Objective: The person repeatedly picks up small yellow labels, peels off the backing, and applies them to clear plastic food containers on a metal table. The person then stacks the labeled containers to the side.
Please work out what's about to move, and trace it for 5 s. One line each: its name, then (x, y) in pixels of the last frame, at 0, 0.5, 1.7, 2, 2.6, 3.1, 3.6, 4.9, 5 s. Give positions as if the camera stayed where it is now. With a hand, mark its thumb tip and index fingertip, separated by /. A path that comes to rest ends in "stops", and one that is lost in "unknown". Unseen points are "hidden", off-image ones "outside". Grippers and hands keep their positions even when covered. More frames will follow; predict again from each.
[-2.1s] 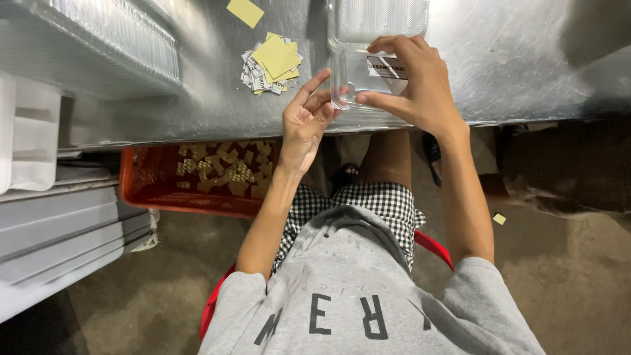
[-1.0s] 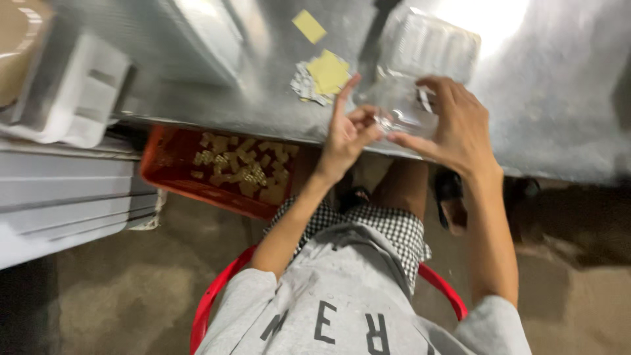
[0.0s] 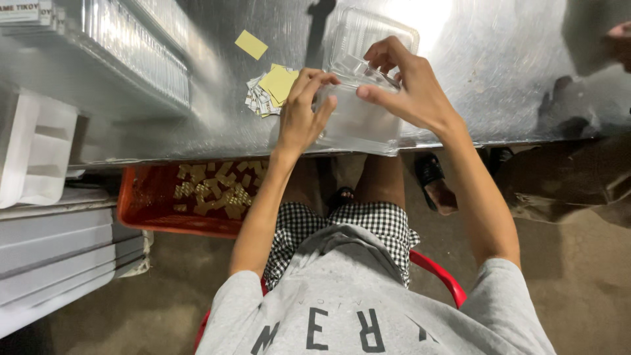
clear plastic clamshell container: (367, 77) (515, 56) hidden hidden hidden hidden hidden hidden hidden
white Sesame Tikoy label: hidden hidden hidden hidden (264, 84) (272, 87) (329, 141) (331, 150) (331, 158)
right hand: (351, 98)/(368, 56) (493, 41)/outside (340, 140)/(345, 92) (338, 136)/(344, 87) (337, 137)/(344, 88) (336, 128)/(340, 114) (333, 124)/(334, 116) (342, 141)/(341, 131) (340, 150)/(337, 140)

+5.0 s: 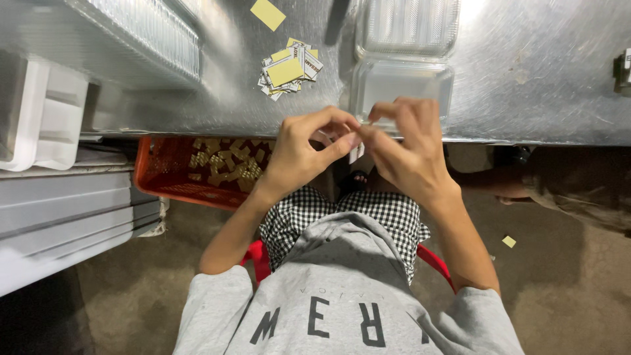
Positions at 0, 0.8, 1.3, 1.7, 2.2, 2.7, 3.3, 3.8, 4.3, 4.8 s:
clear plastic clamshell container: (405, 59) (405, 59) (405, 59) (405, 59) (405, 59) (405, 59) (409, 58) (405, 51) (383, 53) hidden
white Sesame Tikoy label: (357, 148) (328, 188) (369, 150) (415, 88) (417, 90) (414, 90) (409, 82) (413, 71) (380, 72) hidden
left hand: (353, 138)/(355, 125) (322, 181)/(323, 176) (262, 160)/(258, 161) (357, 130)/(356, 116) (409, 92)/(408, 64) (400, 98)/(406, 63) (376, 63)/(384, 53) (353, 107)/(359, 91) (291, 94)/(294, 80) outside
right hand: (367, 140)/(366, 129) (333, 183)/(337, 183) (389, 139)/(397, 147) (431, 80)/(444, 81) (429, 84)/(445, 86) (423, 86)/(465, 73) (409, 91)/(440, 50) (381, 109)/(414, 50) (383, 122)/(426, 64) (381, 117)/(397, 82)

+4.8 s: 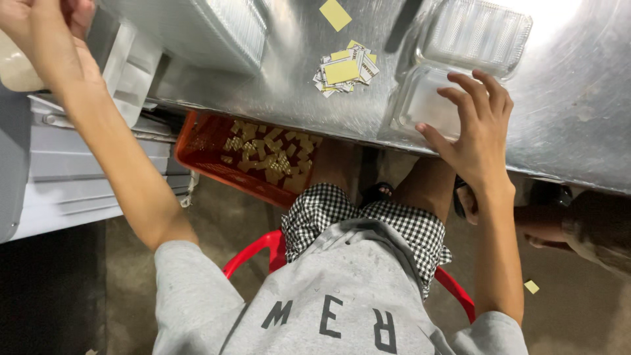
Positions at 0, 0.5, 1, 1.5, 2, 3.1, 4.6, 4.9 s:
white Sesame Tikoy label: hidden hidden hidden hidden hidden (330, 74) (394, 131) (395, 138)
left hand: outside (209, 62)/(195, 53) (342, 81)/(335, 66) (339, 79)/(333, 65) (339, 85)/(333, 73) (332, 79)/(330, 82) (392, 122)/(394, 113) (390, 125)/(393, 116)
right hand: (420, 126)/(444, 93) (422, 129)/(444, 91) (426, 131)/(445, 94) (423, 133)/(443, 94) (423, 133)/(444, 94) (423, 133)/(446, 95) (400, 128)/(408, 117) (398, 135)/(403, 120)

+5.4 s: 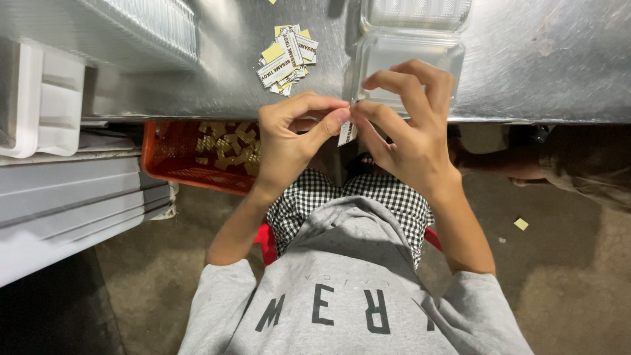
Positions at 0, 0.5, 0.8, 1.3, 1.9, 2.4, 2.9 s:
clear plastic clamshell container: (411, 36) (411, 36) (411, 36) (411, 36) (411, 36) (424, 38) (413, 36)
white Sesame Tikoy label: (348, 126) (325, 157) (433, 72) (417, 71) (420, 70) (419, 71) (421, 58)
left hand: (342, 113)/(345, 106) (307, 137)/(306, 137) (252, 142)/(247, 145) (397, 66)/(391, 40) (406, 77)/(408, 41) (403, 82)/(402, 43) (350, 83)/(353, 61)
right hand: (355, 119)/(361, 109) (353, 150)/(348, 145) (451, 70)/(463, 73) (436, 63)/(459, 54) (429, 72)/(459, 54) (417, 89)/(458, 37) (391, 96)/(436, 26)

